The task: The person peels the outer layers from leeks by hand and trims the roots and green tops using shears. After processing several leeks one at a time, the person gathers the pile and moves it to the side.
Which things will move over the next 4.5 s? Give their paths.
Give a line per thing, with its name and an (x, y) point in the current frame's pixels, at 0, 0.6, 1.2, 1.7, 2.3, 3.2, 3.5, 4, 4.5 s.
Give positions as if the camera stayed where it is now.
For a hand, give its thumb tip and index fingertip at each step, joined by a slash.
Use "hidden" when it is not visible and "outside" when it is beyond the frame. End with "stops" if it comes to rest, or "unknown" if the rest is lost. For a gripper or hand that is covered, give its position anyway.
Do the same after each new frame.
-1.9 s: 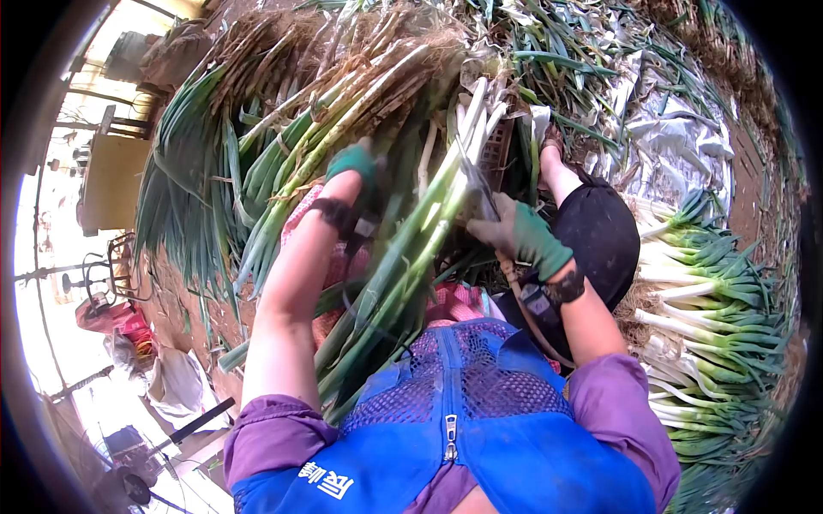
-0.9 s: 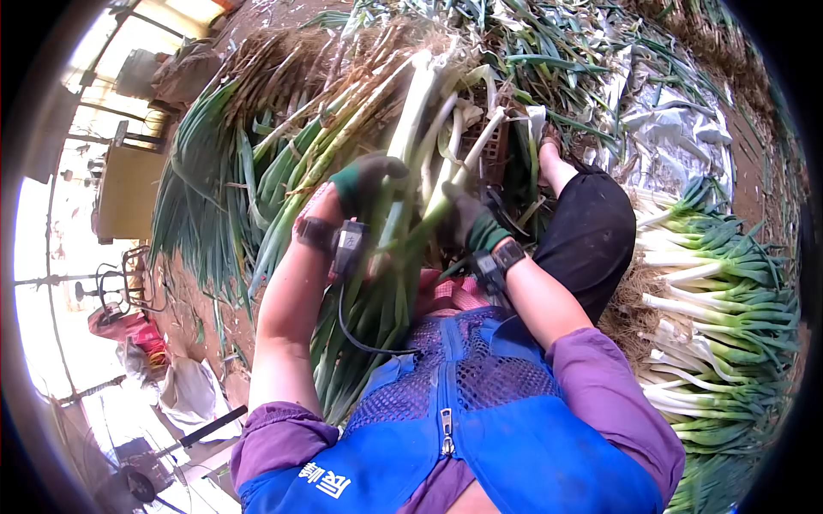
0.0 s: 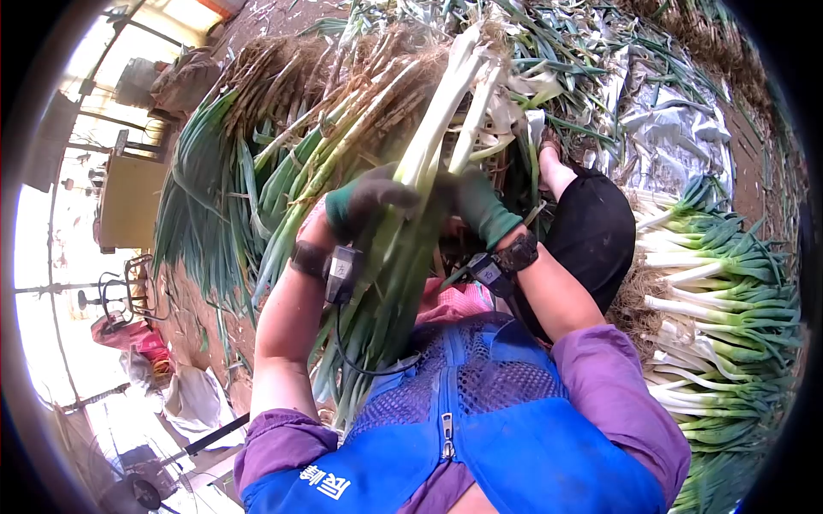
bunch of peeled leeks: (411, 206) (393, 206) (320, 275) (350, 297) (387, 296) (396, 295) (390, 300) (315, 269) (162, 294)
handful of papery leek skins: hidden (501, 74) (425, 61) (578, 87) (448, 130) (457, 144) (544, 86) (477, 166) (366, 305)
left hand: (413, 191)/(426, 181) (402, 199)/(421, 161) (322, 322)/(370, 249) (358, 336)/(376, 296) (408, 313)/(403, 280) (412, 318)/(408, 283) (403, 330)/(402, 290) (339, 278)/(341, 252) (150, 303)/(165, 218)
right hand: (429, 174)/(439, 178) (401, 171)/(396, 158) (461, 103)/(552, 15) (624, 30)/(618, 43) (461, 132)/(478, 116) (482, 149)/(488, 141) (561, 78)/(558, 71) (460, 206)/(445, 181) (355, 290)/(335, 285)

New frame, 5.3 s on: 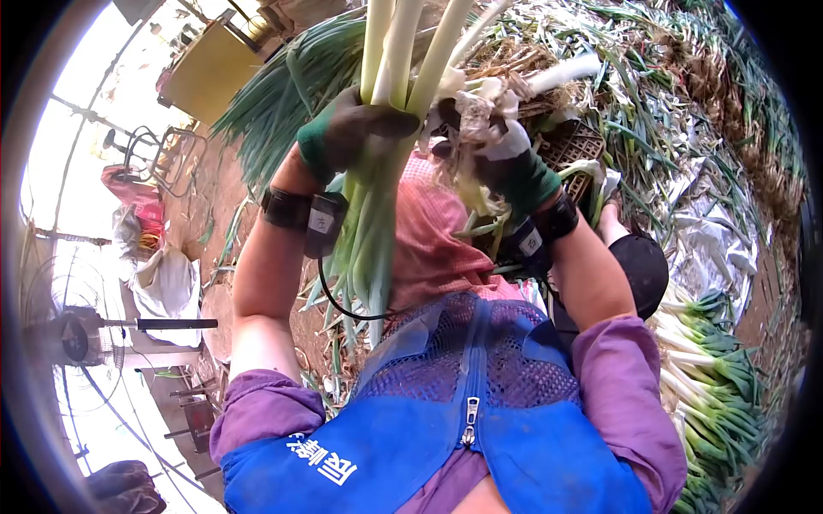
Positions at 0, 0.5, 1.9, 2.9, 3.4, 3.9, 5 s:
bunch of peeled leeks: (386, 116) (397, 149) (384, 107) (244, 129) (219, 110) (520, 251) outside
handful of papery leek skins: (486, 116) (493, 132) hidden hidden hidden hidden hidden
left hand: (409, 120)/(416, 107) (416, 170)/(422, 145) (428, 105)/(405, 86) (217, 114)/(271, 69) (219, 91)/(262, 48) (479, 266)/(510, 230) (539, 249)/(530, 249)
right hand: (440, 146)/(429, 116) (476, 146)/(457, 147) (314, 174)/(305, 149) (551, 80)/(559, 65) (402, 299)/(385, 281) (533, 273)/(533, 225) outside

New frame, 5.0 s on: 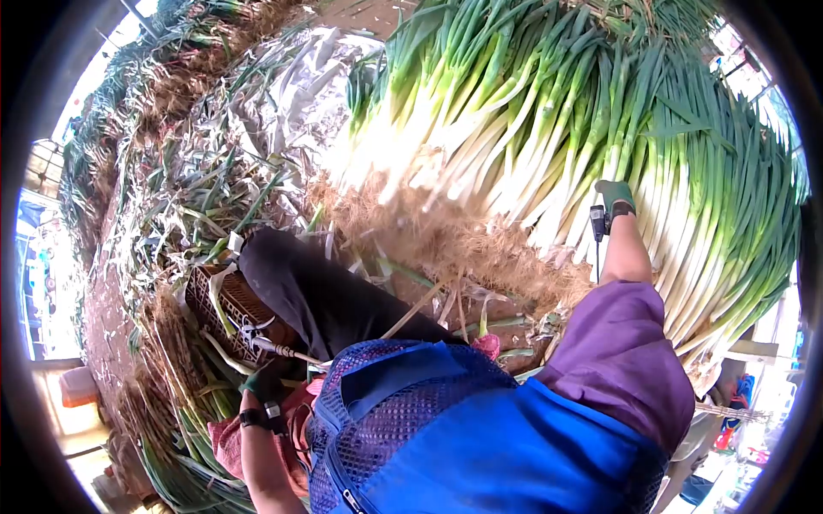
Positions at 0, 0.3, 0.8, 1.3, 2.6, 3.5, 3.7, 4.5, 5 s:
metal air nozzle tool with hose: (261, 343) (261, 343) (208, 346) (251, 333) (259, 334) (255, 371) (262, 380) (258, 374) (234, 329)
bunch of peeled leeks: (615, 180) (587, 176) hidden hidden hidden hidden hidden hidden hidden
long leek with roots: hidden hidden hidden (184, 407) (186, 418) (249, 391) (256, 390) (272, 395) (268, 397)
leek outer skin with green leaf: hidden hidden hidden hidden hidden hidden hidden (228, 393) (207, 387)
left hand: (269, 363)/(273, 367) (270, 347)/(274, 356) (240, 361)/(250, 353) (195, 404)/(191, 402) (187, 422)/(188, 427) (243, 392)/(240, 395) (246, 391)/(236, 386) (265, 402)/(258, 386) (260, 404)/(253, 388)
right hand: (597, 182)/(606, 188) (585, 179)/(601, 183) (262, 295)/(248, 265) (257, 350)/(254, 326) (269, 355)/(251, 319) (267, 392)/(258, 376) (278, 401)/(263, 385) (267, 390)/(255, 374) (237, 353)/(238, 337)

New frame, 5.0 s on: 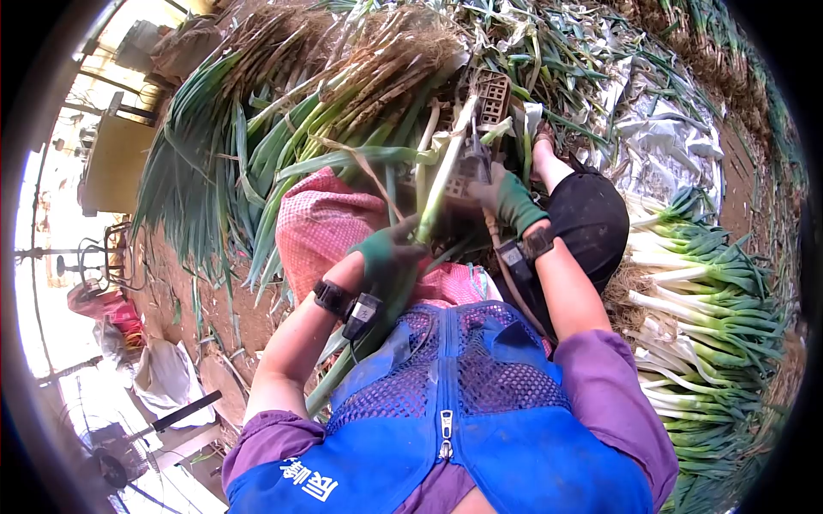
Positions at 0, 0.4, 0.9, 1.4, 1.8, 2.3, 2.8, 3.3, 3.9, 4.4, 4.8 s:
metal air nozzle tool with hose: (482, 167) (482, 201) (477, 183) (493, 190) (496, 182) (485, 196) (501, 184) hidden hidden hidden hidden
long leek with roots: (419, 238) (417, 234) (420, 236) (428, 230) (428, 231) (428, 231) (425, 220) (432, 238) (425, 252) (409, 243) (398, 238)
thin pale leek: (422, 161) (422, 161) (422, 161) (422, 161) (422, 161) (397, 126) (433, 195) (421, 227) (409, 210) (394, 182) (385, 213)
leek outer skin with green leaf: (405, 155) (406, 153) (409, 151) (423, 155) (422, 162) (432, 99) (434, 90) (444, 138) (433, 144) (407, 146) (399, 149)
left hand: (429, 250)/(428, 219) (422, 238)/(430, 236) (424, 238)/(432, 237) (429, 229)/(422, 227) (428, 180)/(413, 179) (425, 128)/(420, 140) (451, 201)/(455, 208) (438, 236)/(439, 228) (428, 198)/(433, 193) (406, 166)/(412, 168) (414, 184)/(421, 179)
right hand: (470, 190)/(479, 179) (479, 226)/(491, 206) (477, 203)/(490, 186) (486, 212)/(504, 196) (488, 204)/(509, 191) (479, 219)/(494, 208) (490, 220)/(499, 210) (474, 157)/(467, 159) (466, 184)/(451, 175) (435, 185)/(432, 169) (423, 176)/(428, 171)

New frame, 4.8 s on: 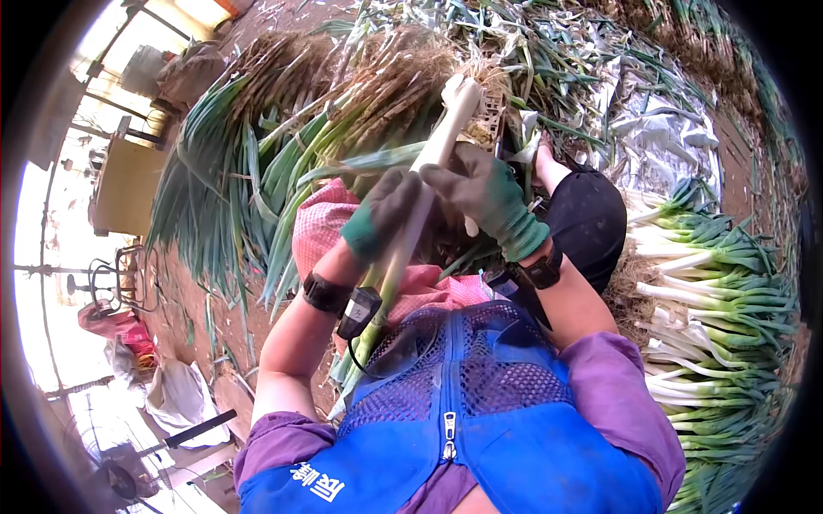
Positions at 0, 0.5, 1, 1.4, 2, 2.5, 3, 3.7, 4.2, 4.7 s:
metal air nozzle tool with hose: hidden hidden (500, 196) (500, 196) (500, 196) (500, 196) (500, 196) (500, 196) (496, 184) (470, 157)
long leek with roots: (409, 238) (415, 246) (373, 235) (339, 224) (466, 232) (741, 290) (706, 346) (744, 329) (724, 367) hidden
thin pale leek: (396, 212) (403, 232) (361, 227) (320, 218) (470, 230) (790, 336) (708, 392) (728, 397) (728, 397) hidden
leek outer skin with green leaf: (405, 154) (432, 140) (520, 141) (475, 72) hidden hidden hidden hidden hidden hidden
left hand: (421, 184)/(427, 180) (441, 225)/(446, 201) (388, 219)/(391, 203) (357, 164)/(363, 156) (489, 228)/(499, 194) (444, 119)/(452, 107) (470, 210)/(467, 213) (485, 211)/(484, 231) (495, 205)/(503, 210) (493, 203)/(491, 204)
right hand: (429, 176)/(433, 172) (463, 150)/(467, 115) (559, 152)/(549, 149) (500, 20)/outside (538, 165)/(525, 159) (749, 380)/(750, 378) (678, 361)/(676, 367) (735, 327)/(730, 331) (724, 347)/(728, 363) (482, 238)/(492, 195)

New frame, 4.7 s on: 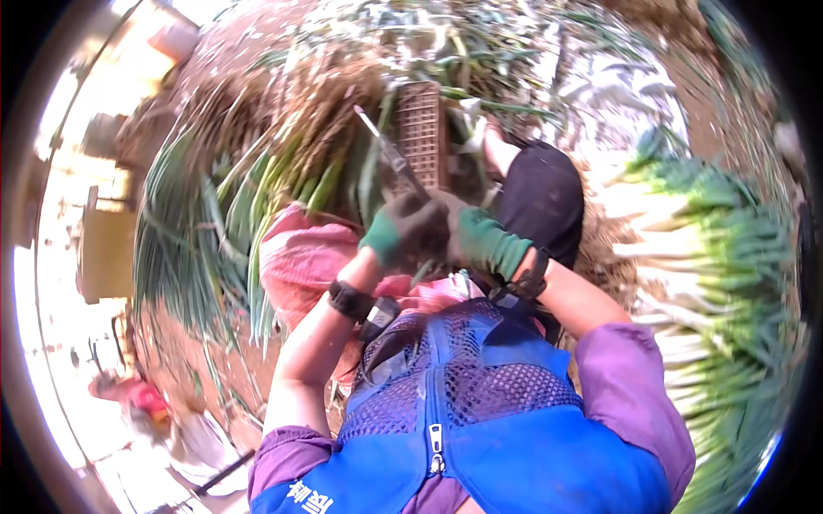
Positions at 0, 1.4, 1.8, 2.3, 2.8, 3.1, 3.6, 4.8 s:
metal air nozzle tool with hose: (400, 164) (404, 171) (417, 176) (429, 213) (445, 213) (451, 216) (445, 230) (422, 218)
thick unpeeled leek: hidden (276, 184) (272, 173) (288, 193) (307, 193) (369, 207) (398, 224) (385, 223)
left hand: (429, 205)/(430, 206) (261, 188)/(265, 202) (268, 195)/(263, 201) (302, 203)/(287, 206) (311, 181)/(311, 175) (374, 227)/(356, 210) (395, 232)/(404, 219) (382, 223)/(389, 217)
right hand: (428, 241)/(430, 196) (409, 197)/(415, 166) (421, 216)/(435, 172) (434, 250)/(446, 209) (440, 244)/(454, 214) (438, 237)/(452, 211) (456, 280)/(458, 243) (432, 253)/(436, 230)

